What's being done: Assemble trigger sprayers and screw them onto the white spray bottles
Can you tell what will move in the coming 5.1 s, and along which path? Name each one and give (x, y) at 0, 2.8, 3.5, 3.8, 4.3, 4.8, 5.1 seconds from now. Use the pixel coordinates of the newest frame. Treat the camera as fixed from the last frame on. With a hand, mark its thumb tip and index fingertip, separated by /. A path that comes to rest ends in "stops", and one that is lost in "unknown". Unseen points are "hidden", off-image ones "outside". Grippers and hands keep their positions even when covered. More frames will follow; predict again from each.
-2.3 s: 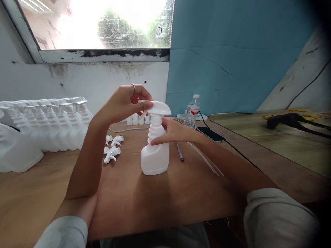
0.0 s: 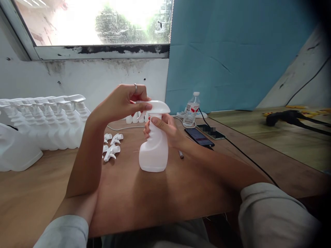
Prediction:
white spray bottle with trigger sprayer: (154, 144) (35, 144) stops
white trigger sprayer: (117, 138) (117, 138) (117, 138) (117, 138) (126, 139) (154, 160) (152, 156)
small white washer: hidden (162, 136) (162, 136) (162, 136) (162, 138) (163, 156) (158, 149)
right hand: (154, 119)/(151, 121) (206, 81)/(202, 77) (178, 104)/(176, 106) (169, 129)/(167, 131) (164, 145)/(161, 143) (162, 155)/(162, 155) (160, 148)/(160, 151)

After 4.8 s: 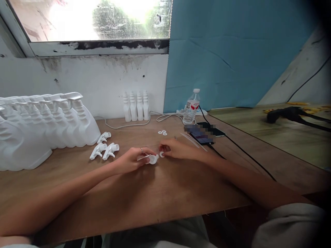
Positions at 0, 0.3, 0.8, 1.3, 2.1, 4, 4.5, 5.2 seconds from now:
small white washer: (162, 154) (156, 147) (151, 154) hidden hidden hidden hidden hidden
thin translucent dip tube: (203, 150) (203, 150) (203, 150) (203, 150) (203, 150) (203, 150) (195, 149) (177, 124)
left hand: (151, 159)/(157, 156) (147, 151)/(152, 149) (148, 154)/(152, 150) (148, 159)/(150, 159) (150, 167)/(152, 160) (151, 165)/(153, 157) stops
right hand: (162, 154)/(161, 153) (159, 147)/(160, 149) (157, 154)/(155, 156) (157, 162)/(153, 160) (155, 162)/(152, 160) (200, 149)/(204, 147) (194, 149)/(199, 151) (176, 131)/(179, 126)

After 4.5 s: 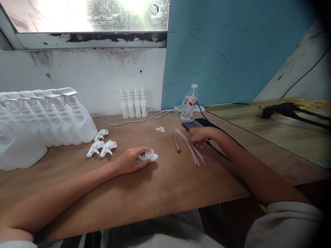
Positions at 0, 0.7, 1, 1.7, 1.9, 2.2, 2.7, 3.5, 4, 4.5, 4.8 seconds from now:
white trigger sprayer: (149, 156) (149, 156) (149, 156) (149, 157) (149, 156) (149, 157) (149, 158) (147, 152) (151, 153) (176, 137) (177, 136)
thin translucent dip tube: (192, 145) (176, 118) (160, 127) (166, 121) (165, 119) (149, 118) (136, 126) (140, 125) (149, 117) (176, 76) hidden
left hand: (149, 161)/(151, 153) (149, 161)/(151, 153) (149, 162)/(151, 148) (149, 162)/(152, 150) (150, 162)/(152, 150) (150, 162)/(152, 150) (150, 162)/(152, 153) (143, 145)/(143, 143) (138, 134)/(140, 136) unknown
right hand: (191, 145)/(196, 146) (173, 127)/(177, 122) (165, 143)/(164, 140) (153, 148)/(154, 148) (152, 149)/(154, 149) (150, 148)/(152, 150) (149, 151)/(154, 154) (157, 145)/(152, 143) (160, 149)/(147, 147) (176, 137)/(175, 129) (178, 135)/(178, 127)

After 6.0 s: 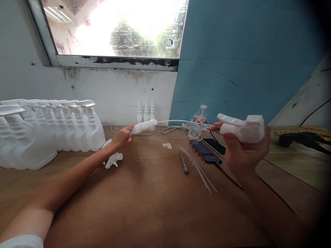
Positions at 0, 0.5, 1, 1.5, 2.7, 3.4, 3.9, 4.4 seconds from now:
white trigger sprayer: (243, 129) (216, 103) (178, 101) (163, 113) (158, 116) stops
white plastic bottle: (143, 127) (151, 134) (160, 145) (157, 153) (152, 155) stops
thin translucent dip tube: (181, 121) (178, 108) hidden hidden hidden hidden hidden hidden
left hand: (132, 134)/(135, 125) (145, 140)/(147, 132) (148, 152)/(153, 145) (141, 142)/(150, 134) (157, 112)/(156, 117) (158, 115)/(154, 119) (158, 115)/(154, 119) (151, 116)/(155, 108)
right hand: (221, 133)/(242, 124) (202, 112)/(212, 102) (172, 111)/(172, 109) (161, 122)/(159, 116) (154, 126)/(148, 126) (152, 129)/(149, 127) (154, 128)/(152, 128) (149, 139)/(145, 132)

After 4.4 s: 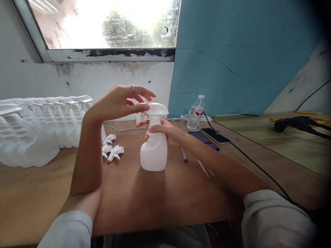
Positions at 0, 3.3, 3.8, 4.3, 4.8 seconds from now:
white trigger sprayer: (156, 110) (37, 110) stops
white plastic bottle: (154, 148) (55, 141) stops
white trigger sprayer: (109, 139) (112, 138) (153, 154) (158, 165) (159, 168)
small white washer: hidden (165, 140) (163, 152) (160, 149) (157, 158)
left hand: (149, 107)/(152, 100) (120, 139)/(121, 135) (151, 153)/(151, 147) (157, 164)/(154, 157) (156, 167)/(154, 161)
right hand: (148, 130)/(144, 124) (169, 145)/(166, 145) (164, 152)/(161, 152) (162, 149)/(163, 151) (165, 161)/(159, 164)

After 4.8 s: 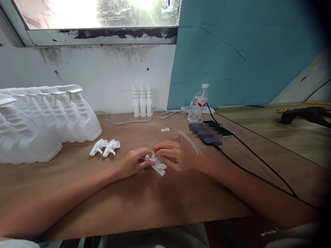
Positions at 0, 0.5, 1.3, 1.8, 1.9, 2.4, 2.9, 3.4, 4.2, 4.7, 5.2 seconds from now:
white trigger sprayer: (157, 164) (159, 166) (158, 165) (159, 165) (159, 165) (159, 164) (159, 164) (159, 165) (157, 165) (159, 162) (167, 135)
thin translucent dip tube: (192, 143) (192, 143) (192, 143) (197, 149) (196, 148) (180, 115) (169, 124) (166, 121) (156, 127) (162, 120) (219, 119)
left hand: (153, 164)/(151, 157) (154, 164)/(154, 163) (154, 165)/(151, 161) (155, 167)/(155, 161) (155, 167)/(155, 161) (156, 167)/(154, 153) (157, 168)/(156, 156) (158, 169)/(157, 163) (159, 169)/(159, 162) (160, 167)/(153, 166) (163, 132)/(164, 125)
right hand: (163, 157)/(156, 161) (163, 157)/(155, 162) (188, 137)/(191, 140) (193, 147)/(199, 149) (192, 145)/(197, 147) (180, 121)/(180, 119) (170, 133)/(170, 132) (158, 154)/(160, 157) (155, 155)/(160, 161) (165, 147)/(167, 152) (178, 134)/(169, 126)

